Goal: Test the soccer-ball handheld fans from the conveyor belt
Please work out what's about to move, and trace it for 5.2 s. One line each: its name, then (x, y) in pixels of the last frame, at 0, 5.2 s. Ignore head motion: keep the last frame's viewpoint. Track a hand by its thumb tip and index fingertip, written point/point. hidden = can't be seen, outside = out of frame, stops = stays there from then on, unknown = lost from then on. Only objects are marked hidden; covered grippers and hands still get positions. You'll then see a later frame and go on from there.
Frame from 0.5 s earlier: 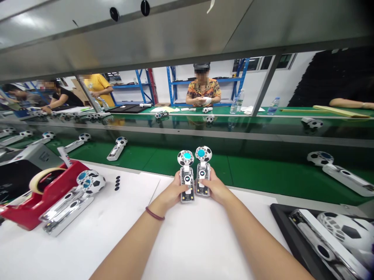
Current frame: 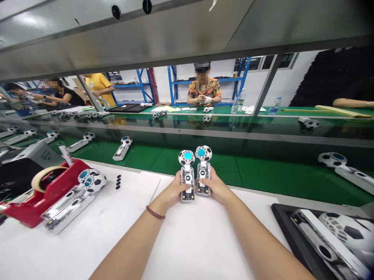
soccer-ball handheld fan: (187, 176) (251, 155)
soccer-ball handheld fan: (203, 170) (311, 160)
left hand: (193, 186)/(189, 171) outside
right hand: (199, 179)/(203, 165) (210, 188)/(204, 179)

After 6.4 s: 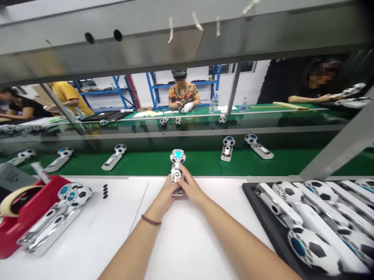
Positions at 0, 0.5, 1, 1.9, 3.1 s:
soccer-ball handheld fan: (178, 172) (186, 171) (185, 173) (184, 173) (189, 179)
left hand: (183, 180)/(181, 172) (188, 178)/(186, 173) (188, 179)/(185, 175) (187, 179)/(185, 173) (190, 188)/(190, 176)
right hand: (180, 177)/(180, 163) (189, 164)/(186, 155) (190, 164)/(185, 157) (186, 166)/(187, 155) (187, 169)/(186, 171)

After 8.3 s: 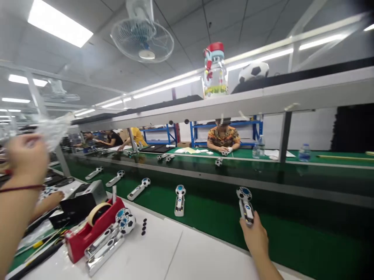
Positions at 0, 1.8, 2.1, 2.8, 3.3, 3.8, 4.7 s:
soccer-ball handheld fan: (245, 205) (247, 205) (250, 207) (267, 190) (301, 187) (285, 213) (237, 222)
soccer-ball handheld fan: (180, 200) (180, 200) (180, 200) (214, 209) (216, 204) (201, 222) (208, 220)
right hand: (244, 216)/(255, 212) (246, 222)/(258, 214) (247, 221)/(261, 214) (268, 211)/(277, 201) (291, 197)/(334, 195) (305, 194)/(282, 190) (231, 229)/(234, 222)

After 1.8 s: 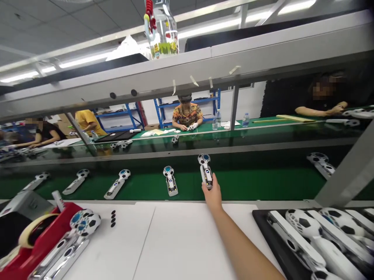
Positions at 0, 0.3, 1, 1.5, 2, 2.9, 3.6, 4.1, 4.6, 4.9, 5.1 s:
soccer-ball handheld fan: (206, 171) (208, 172) (219, 155) (240, 146) (227, 169) (196, 187) stops
soccer-ball handheld fan: (170, 180) (170, 180) (184, 182) (184, 177) (170, 197) (175, 194) (177, 194) stops
right hand: (205, 184)/(213, 175) (206, 182)/(215, 175) (217, 171)/(224, 161) (229, 156)/(254, 147) (239, 152)/(226, 152) (193, 193)/(196, 187) (193, 193)/(197, 186) (193, 193)/(197, 187) (194, 192)/(196, 187) (193, 196)/(196, 186) (193, 196)/(197, 187)

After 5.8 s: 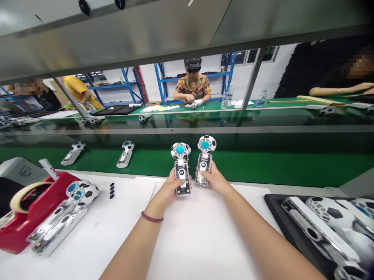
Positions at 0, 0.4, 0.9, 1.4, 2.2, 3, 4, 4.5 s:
soccer-ball handheld fan: (205, 161) (212, 144) (252, 137) (281, 133) (258, 143) stops
soccer-ball handheld fan: (182, 169) (151, 148) (162, 149) (170, 149) (200, 139) stops
soccer-ball handheld fan: (171, 159) (171, 159) (171, 159) (171, 159) (212, 159) (205, 168) (194, 176) (194, 176)
soccer-ball handheld fan: (125, 154) (125, 154) (125, 154) (125, 154) (150, 154) (168, 179) (174, 176) (176, 176)
left hand: (186, 179)/(183, 169) (167, 176)/(163, 151) unknown
right hand: (198, 171)/(203, 161) (205, 163)/(206, 146) unknown

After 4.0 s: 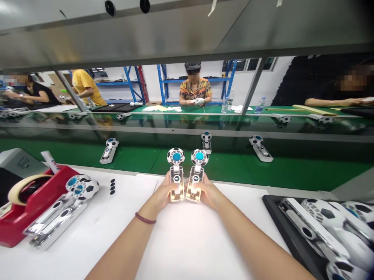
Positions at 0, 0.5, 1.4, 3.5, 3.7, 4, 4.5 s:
soccer-ball handheld fan: (197, 175) (197, 175) (196, 175) hidden (294, 125) (228, 156) (236, 144)
soccer-ball handheld fan: (176, 175) (179, 175) (180, 175) hidden (176, 140) (190, 147) (199, 147)
soccer-ball handheld fan: (109, 150) (109, 150) (109, 150) (109, 150) (109, 150) (109, 150) (166, 148)

